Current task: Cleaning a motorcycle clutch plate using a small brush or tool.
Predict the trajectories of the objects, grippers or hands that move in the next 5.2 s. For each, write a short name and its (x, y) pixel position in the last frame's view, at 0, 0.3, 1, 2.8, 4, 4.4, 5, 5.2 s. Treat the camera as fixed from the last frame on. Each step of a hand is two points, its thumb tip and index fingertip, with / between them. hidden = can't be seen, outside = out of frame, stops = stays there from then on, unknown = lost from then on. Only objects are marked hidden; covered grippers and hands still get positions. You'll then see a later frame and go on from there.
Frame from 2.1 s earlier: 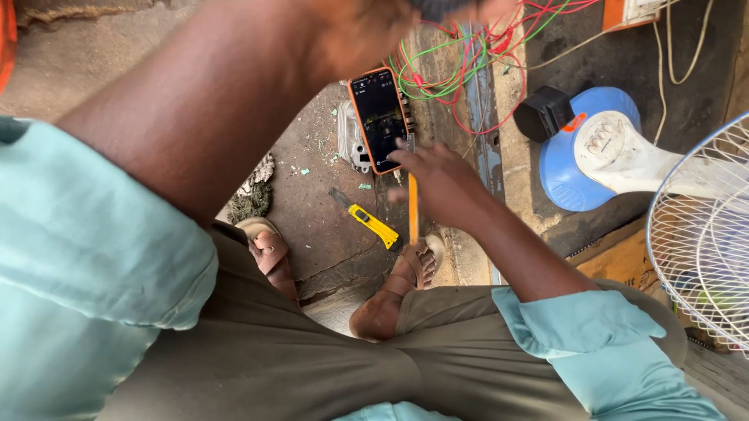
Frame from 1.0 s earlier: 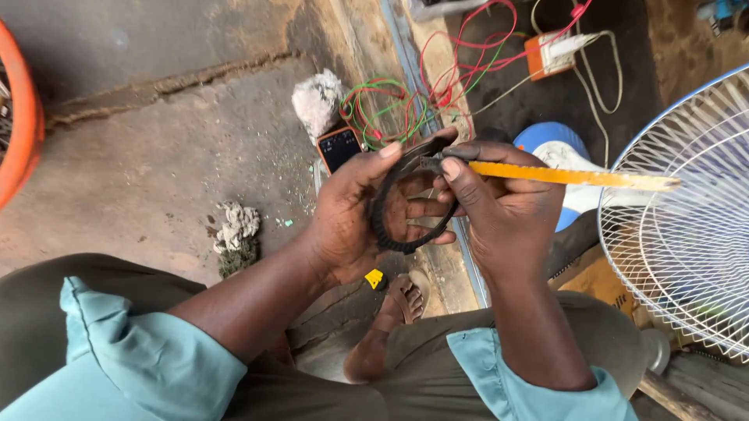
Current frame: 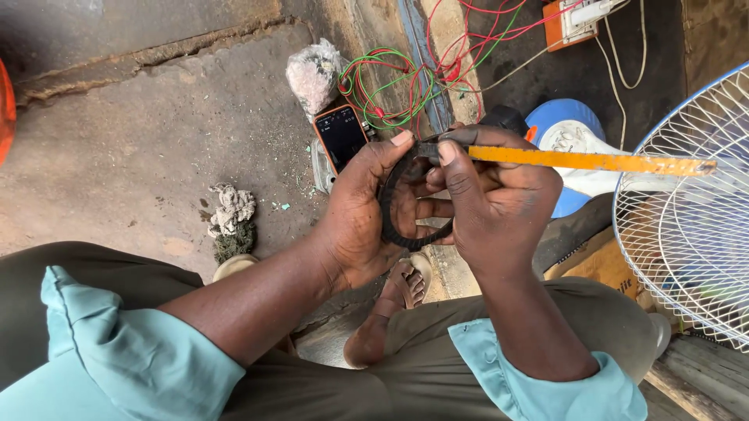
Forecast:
black clutch plate ring: (421, 194) (417, 197) (414, 196) (336, 78) hidden (352, 101) (352, 92) (365, 96)
orange hacksaw blade: (571, 159) (569, 152) (562, 144) (359, 227) (492, 253) (392, 246) (370, 205) (380, 218)
left hand: (399, 131)/(437, 174) (395, 134)/(434, 173) (397, 130)/(432, 164) (333, 32)/(346, 40) unknown
right hand: (450, 150)/(454, 137) (443, 150)/(443, 139) (432, 149)/(435, 143) (340, 215)/(347, 190) (454, 222)/(467, 155) (377, 252)/(371, 210) (356, 205)/(357, 167) (367, 218)/(365, 185)

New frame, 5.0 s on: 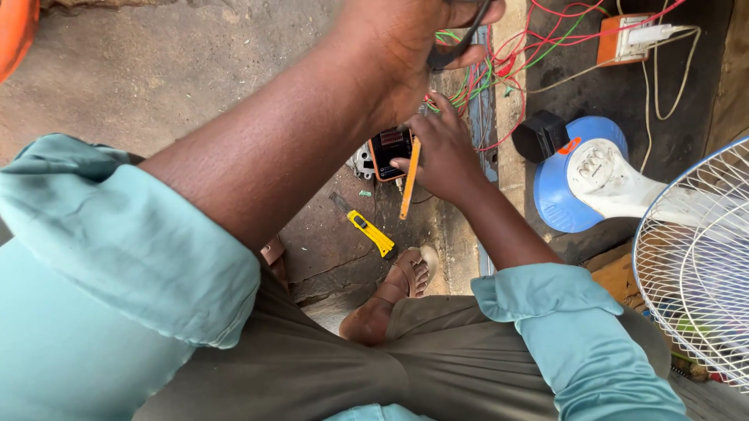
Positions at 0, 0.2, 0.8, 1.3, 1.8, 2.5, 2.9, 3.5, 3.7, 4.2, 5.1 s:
black clutch plate ring: (460, 29) (469, 38) (472, 49) (496, 45) (500, 42) (498, 42) (524, 37) (496, 45) (480, 44) (484, 46) (521, 138)
orange hacksaw blade: (412, 170) (420, 185) (415, 181) (412, 207) (417, 189) (416, 182) (425, 205) (595, 235) (676, 281) (666, 249) (743, 202)
left hand: outside outside outside/(501, 3) (521, 8)/(523, 24) (526, 22)/(526, 35) (525, 34)/(526, 21) (545, 1)/(542, 28) outside/(527, 14) outside outside/(489, 31) (506, 55)/(572, 84)
right hand: (397, 167)/(407, 128) (405, 183)/(411, 148) (402, 176)/(410, 131) (396, 200)/(398, 163) (400, 184)/(409, 134) (399, 181)/(412, 132) (401, 188)/(406, 153) (598, 223)/(604, 122) (686, 214)/(722, 151) (609, 168)/(575, 130) (626, 191)/(556, 177)

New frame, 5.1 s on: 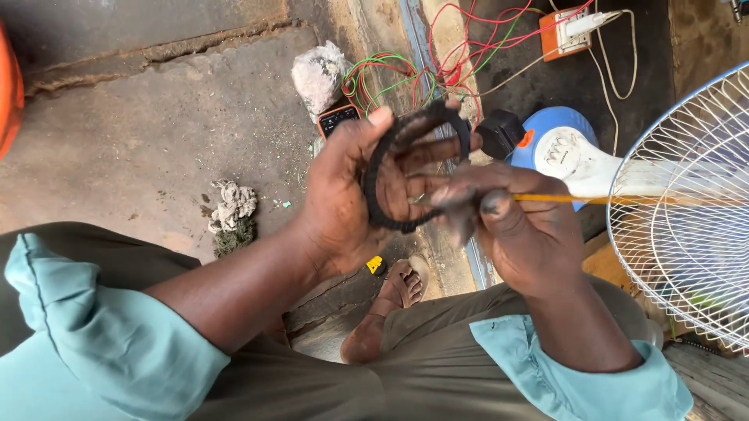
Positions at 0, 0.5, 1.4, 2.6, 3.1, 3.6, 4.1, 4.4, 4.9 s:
black clutch plate ring: (417, 167) (428, 189) (415, 173) (397, 58) (383, 63) (394, 55) (405, 47) hidden hidden
orange hacksaw blade: (597, 199) (581, 163) (603, 137) (363, 205) (360, 177) (365, 213) (368, 191) (369, 212) (373, 195)
left hand: (375, 105)/(456, 113) (407, 136)/(455, 169) (393, 123)/(441, 138) (381, 23)/(394, 28) (385, 34)/(394, 42) (402, 37)/(414, 34) (407, 39)/(416, 42) (417, 41)/(423, 51) (423, 60)/(421, 67)
right hand: (502, 203)/(455, 196) (460, 153)/(468, 142) (493, 114)/(494, 118) (367, 184)/(357, 171) (374, 160)/(368, 135) (374, 194)/(366, 180) (371, 171)/(369, 154) (365, 195)/(365, 183) (368, 179)/(372, 170)

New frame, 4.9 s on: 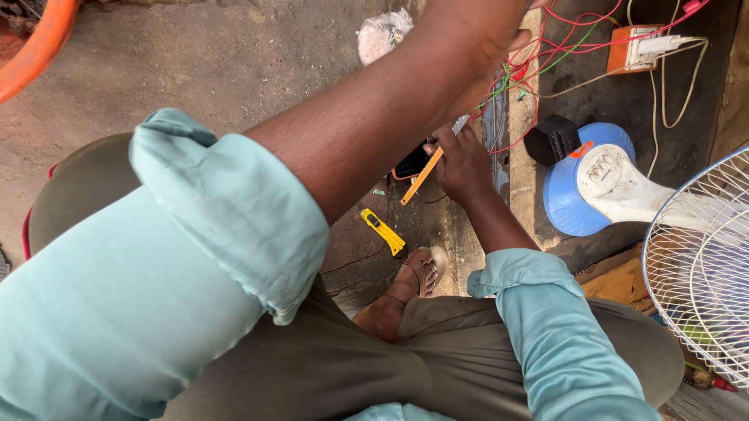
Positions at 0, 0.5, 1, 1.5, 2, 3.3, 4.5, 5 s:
black clutch plate ring: hidden hidden hidden (522, 89) (521, 247) (512, 239) (513, 228) (516, 235)
orange hacksaw blade: (431, 164) (434, 176) (534, 184) (727, 181) (688, 190) (665, 228) (659, 231) (675, 242)
left hand: (543, 23)/(534, 32) (572, 9)/(561, 22) outside/(579, 9) outside/(569, 37) (497, 191)/(548, 201) (505, 196)/(534, 206) (500, 188)/(529, 206) (497, 191)/(531, 201)
right hand: (429, 146)/(435, 138) (437, 163)/(437, 145) (495, 160)/(481, 133) (672, 146)/(638, 138) (569, 176)/(590, 167) (541, 207)/(555, 199) (534, 206)/(541, 195) (542, 204)/(553, 194)

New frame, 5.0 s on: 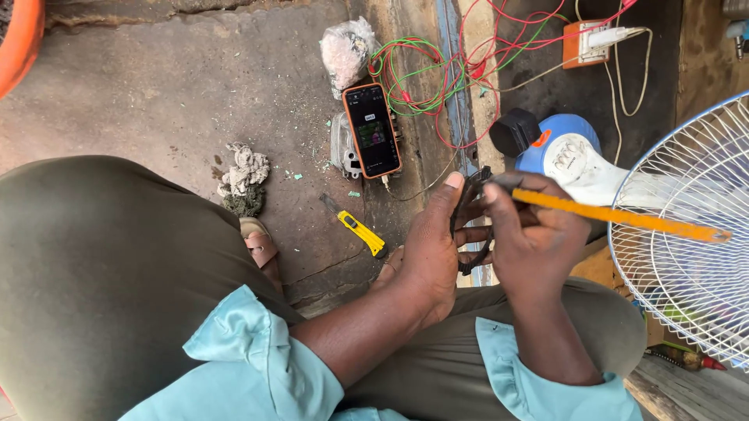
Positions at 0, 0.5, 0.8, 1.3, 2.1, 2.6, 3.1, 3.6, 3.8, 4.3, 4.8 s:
black clutch plate ring: (473, 221) (478, 222) (485, 226) (487, 225) (492, 263) (488, 261) (477, 256) (469, 254) stops
orange hacksaw blade: (606, 214) (617, 205) (643, 219) (655, 221) (641, 256) (630, 243) (610, 213) (603, 199) (599, 195) (617, 203) (615, 222)
left hand: (450, 181)/(485, 189) (450, 181)/(489, 188) (456, 179)/(502, 184) (462, 185)/(515, 190) (441, 232)/(507, 206) (445, 233)/(505, 208) (445, 228)/(492, 198) (437, 219)/(485, 198) (435, 216)/(483, 196) (442, 220)/(493, 198) (433, 220)/(484, 193)
right hand: (492, 190)/(501, 180) (500, 184)/(509, 178) (521, 179)/(533, 171) (529, 186)/(537, 175) (537, 232)/(541, 218) (528, 226)/(540, 219) (516, 214)/(523, 206) (501, 208)/(510, 202) (496, 207)/(507, 201) (528, 211)/(543, 205) (508, 211)/(522, 207)

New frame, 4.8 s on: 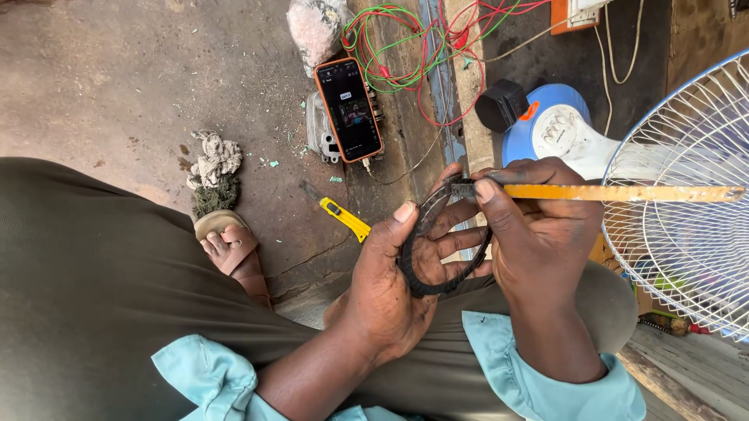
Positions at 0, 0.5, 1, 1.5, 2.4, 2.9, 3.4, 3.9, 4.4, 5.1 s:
black clutch plate ring: (446, 236) (442, 235) (432, 232) (447, 251) (480, 276) (464, 253) (445, 243) (433, 239) (434, 240) (429, 245)
orange hacksaw blade: (599, 193) (582, 174) (553, 171) (602, 251) (572, 274) (619, 259) (577, 262) (482, 334) (440, 354) (423, 352)
left hand: (402, 202)/(460, 169) (406, 202)/(458, 171) (398, 196)/(446, 168) (399, 224)/(463, 186) (416, 218)/(487, 183) (397, 216)/(473, 175) (379, 196)/(467, 159) (373, 222)/(450, 163) (389, 204)/(450, 171) (389, 208)/(446, 176)
right hand: (485, 187)/(500, 182) (478, 189)/(492, 179) (458, 191)/(471, 180) (503, 229)/(508, 222) (505, 190)/(488, 164) (530, 187)/(571, 138) (533, 209)/(567, 130) (432, 282)/(435, 263) (416, 302)/(427, 300) (396, 295)/(403, 290)

